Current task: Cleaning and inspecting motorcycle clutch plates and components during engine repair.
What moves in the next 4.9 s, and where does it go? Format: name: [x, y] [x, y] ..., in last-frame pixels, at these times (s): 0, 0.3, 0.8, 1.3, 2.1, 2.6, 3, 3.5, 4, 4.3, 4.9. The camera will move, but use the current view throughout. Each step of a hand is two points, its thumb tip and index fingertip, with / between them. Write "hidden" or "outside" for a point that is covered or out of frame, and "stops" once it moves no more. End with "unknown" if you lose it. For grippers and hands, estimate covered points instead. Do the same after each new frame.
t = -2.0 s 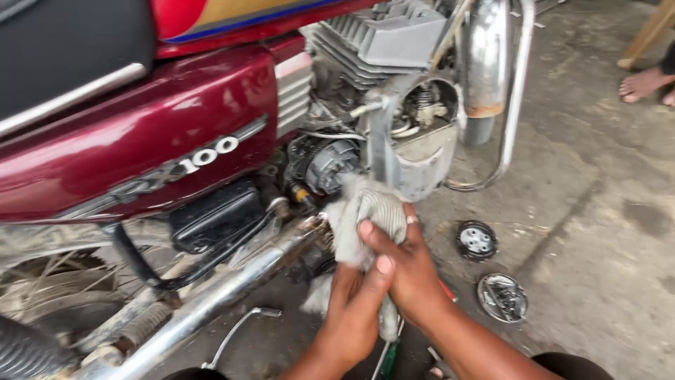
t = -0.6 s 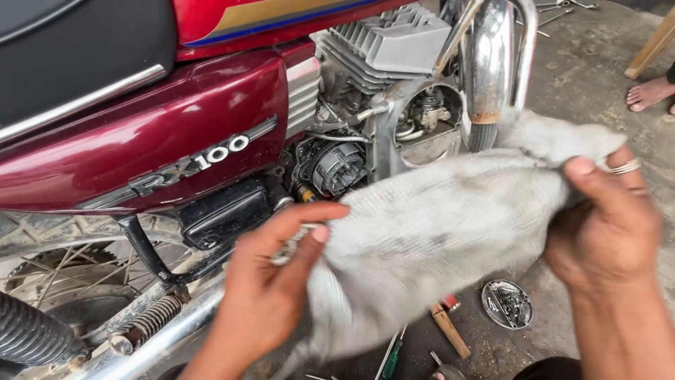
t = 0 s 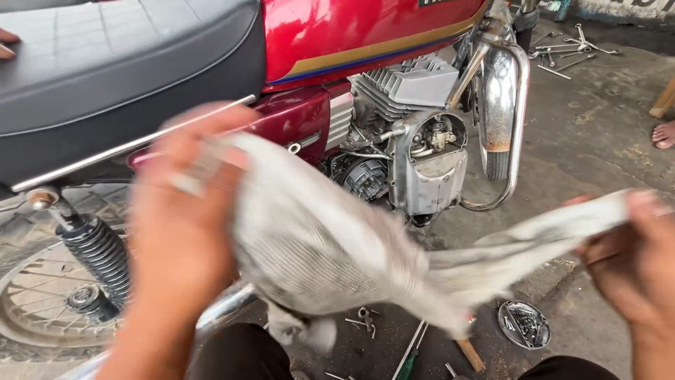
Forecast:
grey-white knitted rag: [359, 259] [426, 300] [452, 257] [363, 312] [363, 328] [369, 294] [381, 308] [295, 329] [221, 360] outside outside
left hand: [243, 156]/[246, 126] [282, 285]/[277, 252] [457, 308]/[457, 286] [363, 295]/[389, 273] [321, 329]/[336, 308] [234, 266]/[248, 247] [221, 264]/[237, 245] [147, 238]/[159, 231] outside [123, 375]/[95, 361] unknown
right hand: [609, 200]/[576, 205] [580, 204]/[541, 213] [473, 184]/[449, 184] [398, 366]/[359, 327] outside/[407, 379] [496, 255]/[487, 245] [516, 240]/[506, 238] [484, 348]/[450, 352] [422, 311]/[391, 270] [337, 347]/[317, 327] outside

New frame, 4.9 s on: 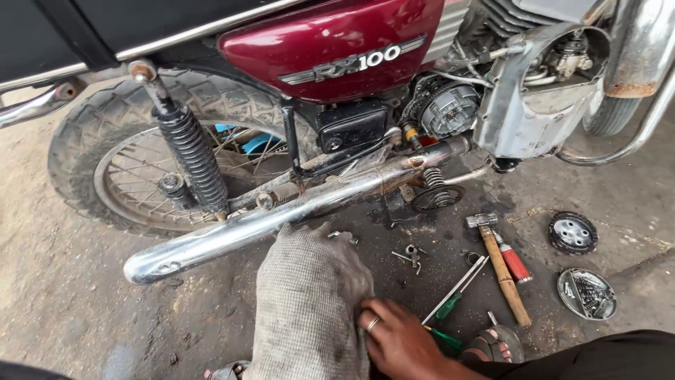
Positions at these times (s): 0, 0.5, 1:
grey-white knitted rag: [311, 306] [336, 282] [351, 152]
right hand: [371, 340]/[365, 322] [411, 239]/[411, 231] [512, 118]/[500, 116]

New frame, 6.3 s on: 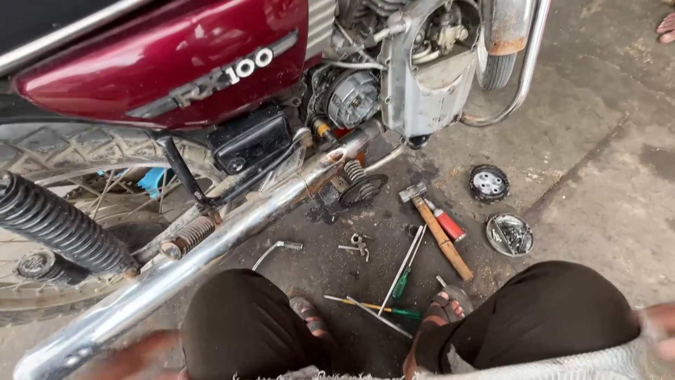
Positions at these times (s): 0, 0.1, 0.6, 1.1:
grey-white knitted rag: [506, 369] [456, 367] [411, 367] [417, 320]
left hand: outside/[254, 369] [329, 361]/[328, 330] [382, 373]/[361, 376] [359, 304]/[355, 291]
right hand: [623, 349]/[601, 332] [507, 375]/[488, 350] [454, 379]/[459, 375] [416, 310]/[430, 298]

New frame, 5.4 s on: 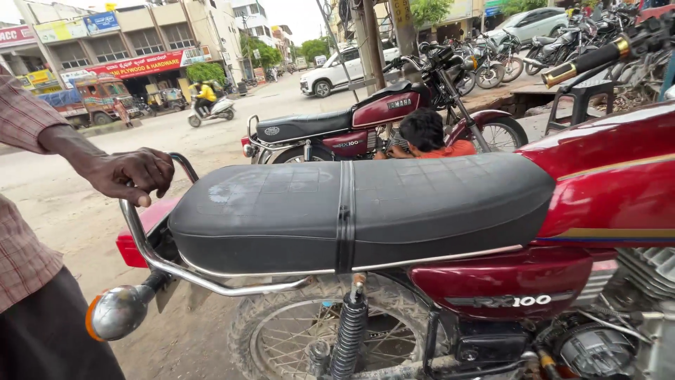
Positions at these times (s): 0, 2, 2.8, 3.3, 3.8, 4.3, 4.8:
right hand: outside/[613, 370] outside unknown

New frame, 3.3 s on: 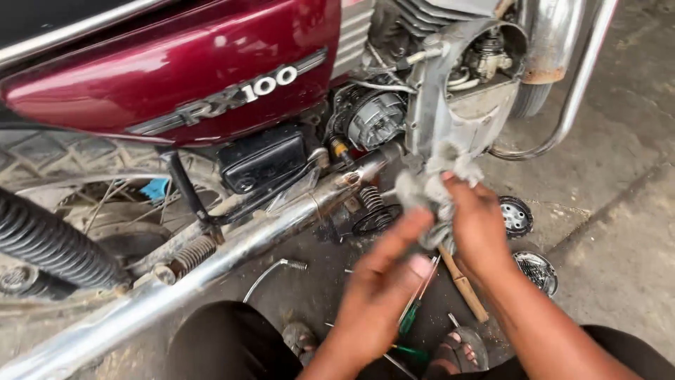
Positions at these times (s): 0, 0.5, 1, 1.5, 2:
grey-white knitted rag: [438, 190] [369, 273] [438, 216] [369, 233] [384, 240]
left hand: [423, 262]/[419, 213] [371, 235]/[382, 225] [387, 184]/[399, 152] [338, 178]/[371, 165] [315, 163]/[349, 161]
right hand: [450, 178]/[431, 178] [371, 253]/[363, 217] [447, 190]/[420, 187] [394, 282]/[375, 248] [412, 292]/[401, 252]

